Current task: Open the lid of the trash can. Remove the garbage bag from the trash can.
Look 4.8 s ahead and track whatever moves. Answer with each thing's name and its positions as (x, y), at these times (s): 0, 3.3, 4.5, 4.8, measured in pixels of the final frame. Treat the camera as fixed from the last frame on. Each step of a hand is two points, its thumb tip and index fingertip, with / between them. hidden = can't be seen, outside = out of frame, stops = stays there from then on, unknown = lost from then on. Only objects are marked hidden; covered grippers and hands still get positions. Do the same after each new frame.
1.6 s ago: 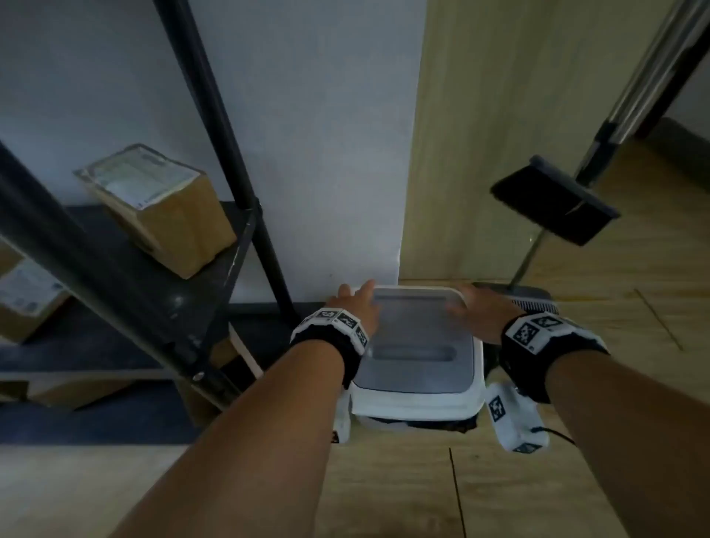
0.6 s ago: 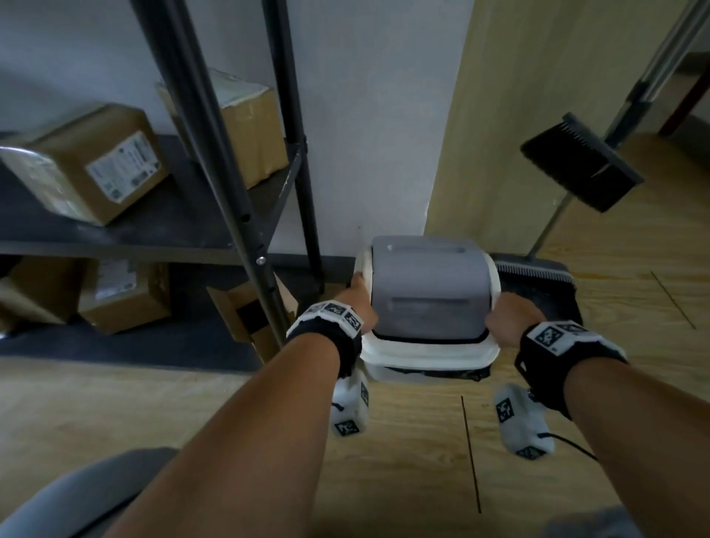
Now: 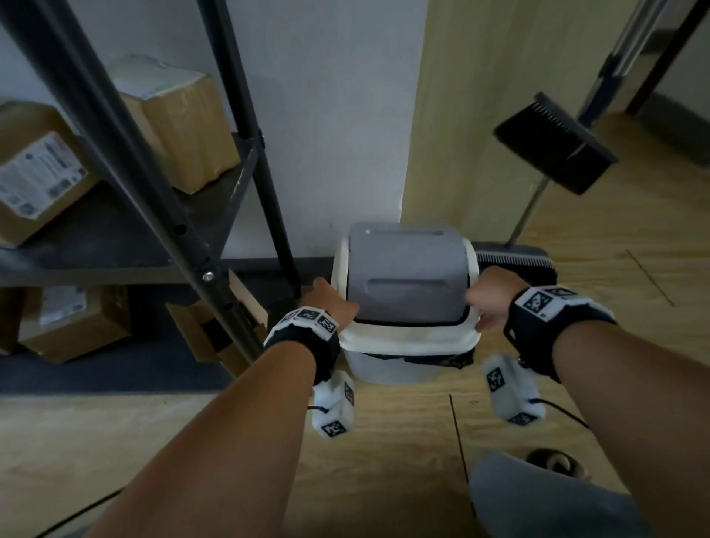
gray and white trash can lid: (407, 288) (572, 399) stops
filled black garbage bag: (435, 359) (435, 359) (400, 334) (402, 332)
left hand: (353, 310)/(327, 294) (315, 280)/(314, 275) (311, 304)/(318, 312) (322, 293)/(324, 312)
right hand: (469, 301)/(473, 312) (489, 285)/(491, 291) (472, 268)/(466, 272) (465, 247)/(455, 253)

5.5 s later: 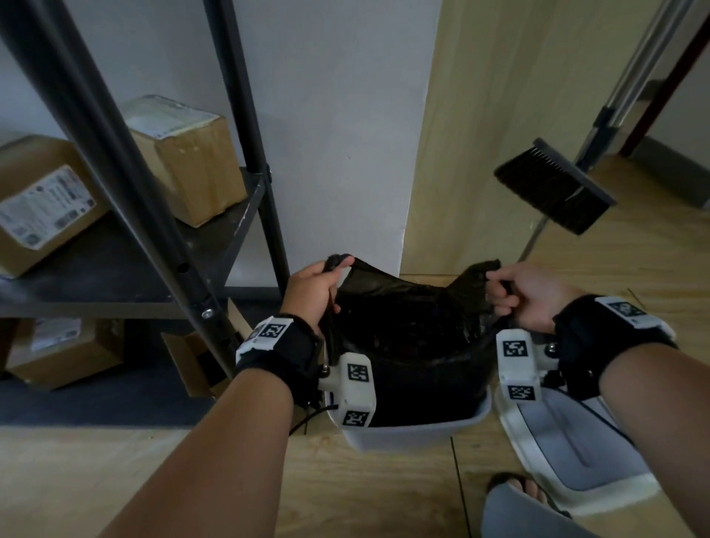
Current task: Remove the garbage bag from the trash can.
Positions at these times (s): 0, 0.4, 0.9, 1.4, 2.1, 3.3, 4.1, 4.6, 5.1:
filled black garbage bag: (410, 349) (411, 354) (412, 348) (408, 347) (404, 352) (398, 360) (399, 372) (392, 368) (404, 371)
left hand: (338, 272)/(353, 260) (335, 252)/(337, 262) (364, 209)/(377, 201) (372, 220)/(387, 199) (392, 279)/(386, 270) (362, 284)/(365, 290) (380, 330)/(370, 337) (340, 350)/(325, 365) (376, 291)/(378, 307)
right hand: (490, 276)/(496, 278) (498, 254)/(495, 262) (467, 199)/(453, 188) (417, 187)/(410, 181) (398, 235)/(392, 229) (402, 287)/(395, 283) (438, 273)/(423, 279) (467, 314)/(469, 311) (429, 273)/(425, 283)

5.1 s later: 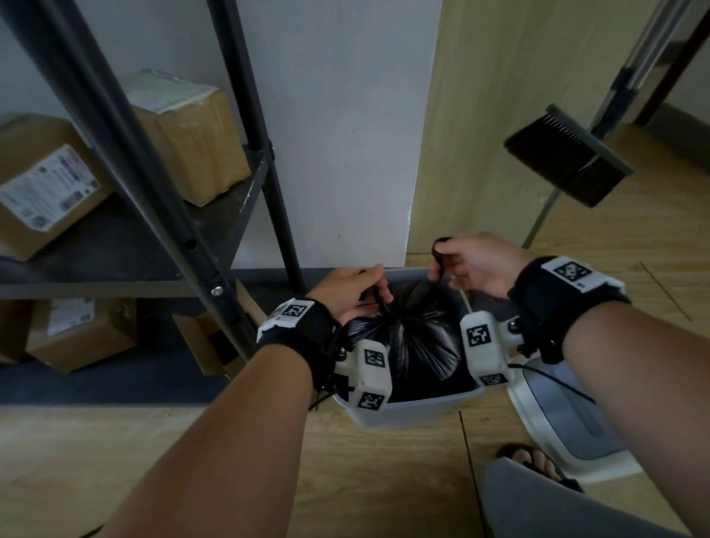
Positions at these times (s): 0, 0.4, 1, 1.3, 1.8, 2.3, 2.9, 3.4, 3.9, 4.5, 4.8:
gray plastic trash can: (410, 361) (410, 361) (410, 361) (410, 361) (410, 361) (410, 361) (410, 361) (410, 361) (388, 354) (415, 335) (415, 343)
filled black garbage bag: (413, 346) (419, 349) (415, 351) (414, 354) (414, 351) (416, 353) (407, 347) (396, 349) (388, 352) (408, 333) (402, 338)
left hand: (384, 268)/(386, 283) (412, 300)/(412, 289) (401, 297)/(403, 307) (392, 294)/(395, 296) (400, 312)/(407, 291) (401, 312)/(396, 315) (359, 331)/(370, 321) (342, 315)/(333, 312) (331, 352)/(335, 345) (345, 336)/(354, 304) (343, 338)/(346, 304)
right hand: (437, 249)/(433, 258) (416, 239)/(424, 244) (424, 284)/(398, 260) (410, 308)/(403, 302) (400, 294)/(403, 301) (400, 297)/(405, 305) (440, 314)/(445, 322) (395, 331)/(391, 300) (395, 333)/(400, 329) (417, 287)/(407, 285) (406, 291)/(398, 298)

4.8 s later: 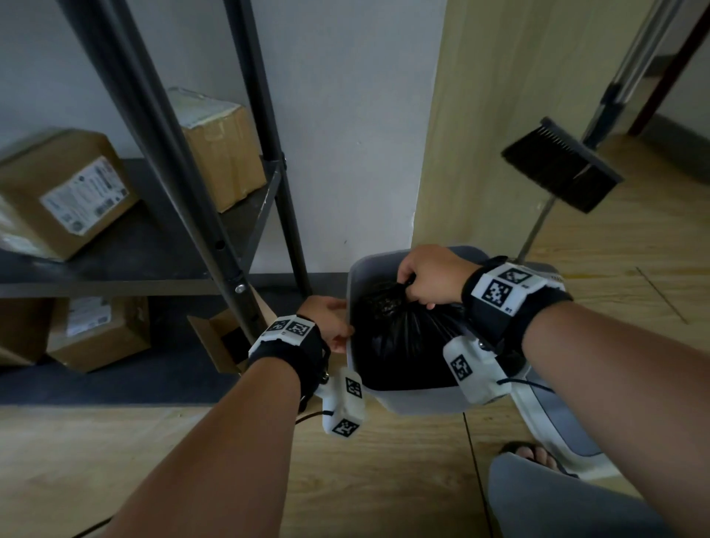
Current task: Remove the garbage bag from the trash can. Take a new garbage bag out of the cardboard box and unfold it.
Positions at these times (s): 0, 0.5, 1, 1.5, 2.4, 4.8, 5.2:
gray plastic trash can: (424, 333) (412, 334) (445, 376) (407, 361) (418, 367) (399, 413) (399, 413)
filled black garbage bag: (408, 335) (404, 325) (426, 307) (430, 196) (450, 248) (457, 271) (457, 271)
small open cardboard box: (225, 339) (225, 339) (225, 339) (225, 339) (225, 339) (219, 496) outside
left hand: (352, 336)/(354, 304) (342, 331)/(345, 302) (358, 329)/(359, 297) (324, 368)/(333, 360) (339, 377)/(344, 354) (204, 471)/(207, 453) (209, 470)/(211, 470)
right hand: (412, 290)/(404, 297) (423, 273)/(411, 274) (415, 227)/(401, 228) (498, 115)/(479, 111) (457, 215)/(459, 218) (261, 463)/(260, 465) (263, 521)/(268, 496)

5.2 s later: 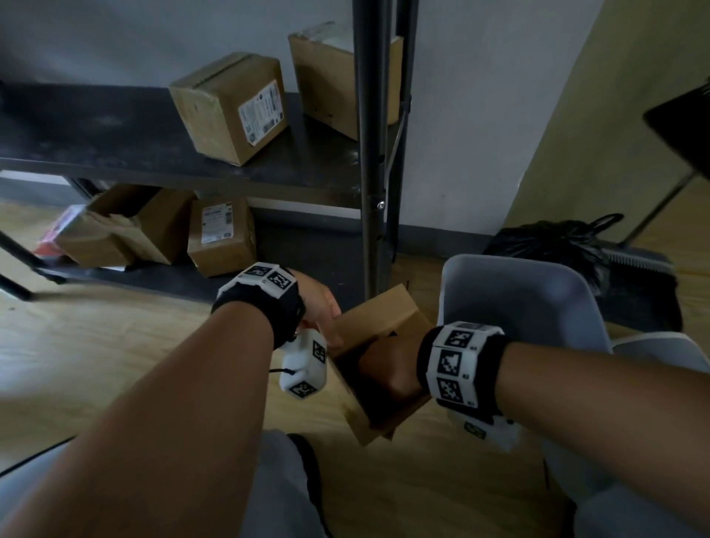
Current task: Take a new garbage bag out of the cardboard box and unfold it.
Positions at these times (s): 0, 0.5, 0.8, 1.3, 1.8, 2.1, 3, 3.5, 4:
small open cardboard box: (375, 362) (318, 323) (314, 302) (306, 267) (333, 231) stops
roll of black garbage bags: (372, 383) (371, 293) (396, 271) (411, 258) (406, 263) (405, 256) (504, 251) (495, 251) (498, 269)
left hand: (333, 349)/(335, 349) (281, 327)/(276, 326) unknown
right hand: (372, 398)/(371, 385) (361, 302)/(363, 270) (393, 266)/(392, 242) (414, 252)/(405, 236) (412, 266)/(409, 239) (406, 256)/(408, 233) (474, 209)/(476, 211) (471, 205)/(472, 215) (470, 234)/(476, 232)

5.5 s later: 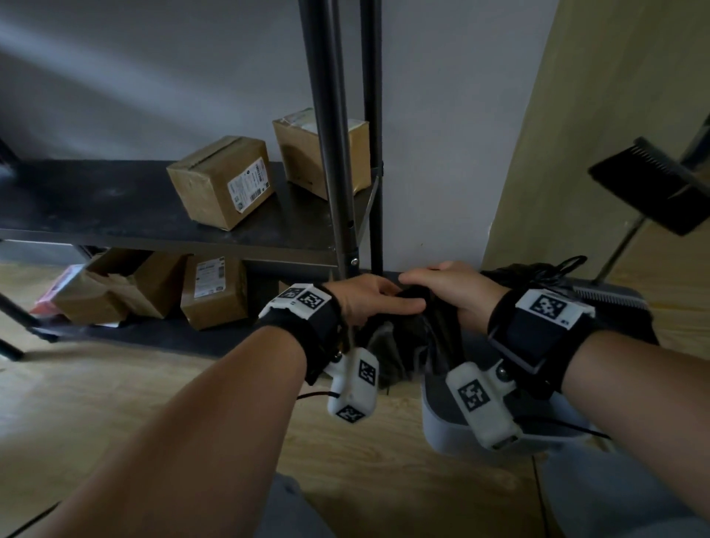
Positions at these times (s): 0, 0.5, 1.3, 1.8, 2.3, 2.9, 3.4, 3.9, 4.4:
roll of black garbage bags: (439, 331) (464, 312) (452, 322) (446, 320) (457, 293) (457, 278) (455, 274) (446, 269) (443, 269)
left hand: (423, 306)/(418, 307) (357, 309)/(354, 309) (412, 300)/(408, 278) (403, 288)/(400, 298) (392, 277)/(387, 284) (380, 258)/(382, 269) (377, 254)/(379, 266) (403, 260)/(402, 265) (396, 253)/(395, 258)
right hand: (390, 279)/(400, 285) (422, 283)/(420, 293) (402, 256)/(395, 290) (401, 262)/(395, 290) (436, 232)/(429, 262) (419, 261)/(411, 269) (420, 269)/(420, 265) (412, 256)/(419, 255) (404, 254)/(408, 253)

